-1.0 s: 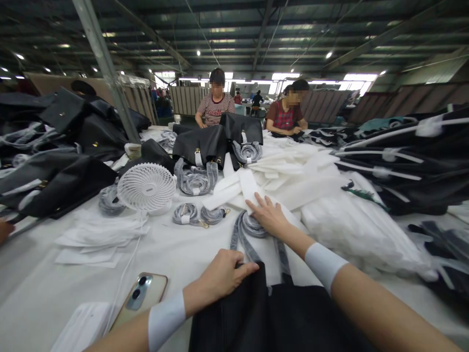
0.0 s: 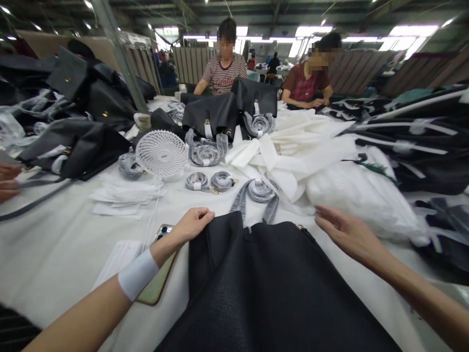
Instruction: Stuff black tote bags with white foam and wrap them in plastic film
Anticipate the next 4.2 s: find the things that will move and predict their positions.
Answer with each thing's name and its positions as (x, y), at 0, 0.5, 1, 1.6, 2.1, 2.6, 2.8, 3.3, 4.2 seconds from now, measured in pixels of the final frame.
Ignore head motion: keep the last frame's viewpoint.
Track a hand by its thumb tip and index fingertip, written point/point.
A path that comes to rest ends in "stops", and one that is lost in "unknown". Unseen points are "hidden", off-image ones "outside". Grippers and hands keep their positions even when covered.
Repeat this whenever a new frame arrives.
black tote bag: (264, 291) (258, 325) (245, 339) (238, 308) (239, 292) (244, 289) (255, 282) (250, 282) (258, 285)
left hand: (217, 212)/(210, 222) (187, 262)/(190, 257) (169, 280)/(178, 264) outside/(206, 339) (184, 291)/(205, 287) (231, 258)/(240, 277) (218, 245)/(218, 253) (229, 255)/(235, 249) (244, 262)/(238, 232)
right hand: (316, 217)/(311, 206) (249, 239)/(240, 222) (247, 261)/(225, 259) (201, 219)/(200, 214) (218, 203)/(222, 196) (221, 200)/(229, 191) (231, 207)/(236, 203) (220, 209)/(226, 202) (227, 217)/(226, 215)

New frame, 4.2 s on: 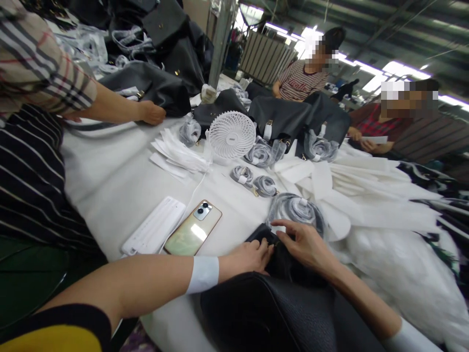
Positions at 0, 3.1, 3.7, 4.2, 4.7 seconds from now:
black tote bag: (286, 305) (287, 343) (281, 327) (276, 318) (257, 306)
left hand: (270, 274)/(272, 244) (285, 262)/(269, 266) (263, 251)/(256, 247) (265, 242)/(252, 232) (254, 223)/(242, 221)
right hand: (280, 229)/(272, 224) outside/(379, 347) (371, 310)/(358, 307) (348, 312)/(344, 308) (323, 298)/(320, 280)

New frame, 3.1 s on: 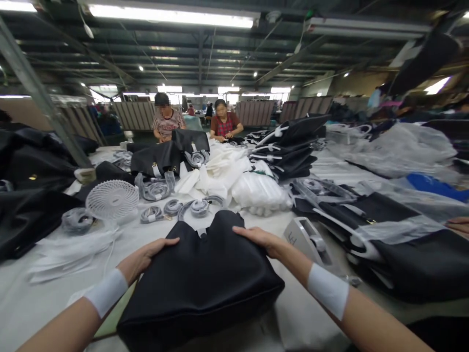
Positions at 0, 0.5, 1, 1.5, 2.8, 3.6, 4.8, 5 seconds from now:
black tote bag: (204, 279) (205, 275) (203, 275) (198, 282) (208, 276) (202, 280) (201, 305) (204, 305)
left hand: (183, 240)/(181, 251) (177, 247)/(174, 249) (172, 240)/(168, 242) (166, 235)/(161, 242) unknown
right hand: (238, 228)/(240, 234) (228, 221)/(230, 225) (231, 231)/(232, 231) (227, 237)/(225, 229) (242, 263)/(239, 243) (250, 267)/(246, 257) (225, 277)/(225, 262) (198, 298)/(191, 276)

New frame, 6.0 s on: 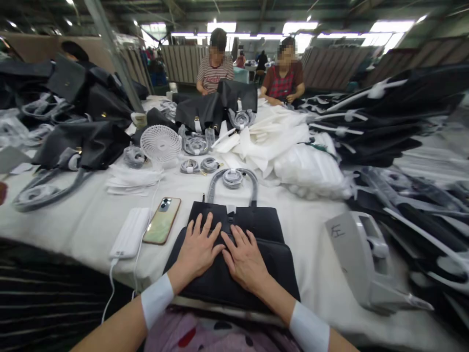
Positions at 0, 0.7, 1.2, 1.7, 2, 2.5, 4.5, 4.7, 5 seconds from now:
black tote bag: (233, 254) (232, 259) (237, 255) (236, 252) (234, 255) (236, 255) (235, 236) (233, 238) (234, 243)
translucent white wrapping strip: hidden hidden hidden hidden hidden hidden (327, 162) (348, 156) (270, 144)
left hand: (224, 242)/(223, 222) (222, 245)/(220, 223) (218, 245)/(219, 226) (216, 244)/(218, 226) (218, 243)/(219, 224) (221, 243)/(221, 223) (233, 252)/(243, 240) (232, 253)/(242, 239) (233, 261)/(241, 240)
right hand: (227, 250)/(224, 232) (269, 215)/(276, 214) (277, 244)/(274, 230) (268, 218)/(272, 228) (271, 212)/(268, 228) (271, 209)/(271, 214) (329, 165)/(334, 168) (340, 166)/(345, 168) (310, 205)/(318, 208)

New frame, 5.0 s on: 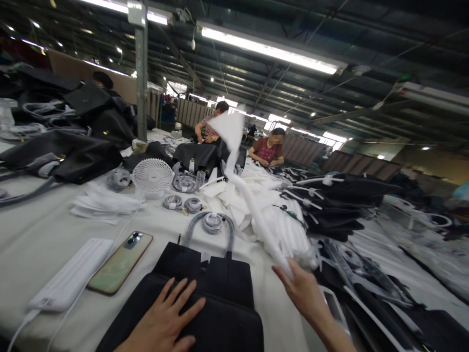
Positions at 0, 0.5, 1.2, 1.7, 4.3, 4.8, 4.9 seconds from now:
black tote bag: (196, 303) (199, 314) (189, 311) (181, 310) hidden hidden hidden
translucent white wrapping strip: (251, 200) (343, 200) (191, 262) outside hidden hidden hidden
left hand: (190, 331)/(206, 300) (190, 335)/(204, 296) (203, 309)/(184, 277) (208, 296)/(186, 278) unknown
right hand: (278, 269)/(284, 273) (290, 251)/(288, 244) (219, 285)/(216, 276) (221, 319)/(224, 328) unknown

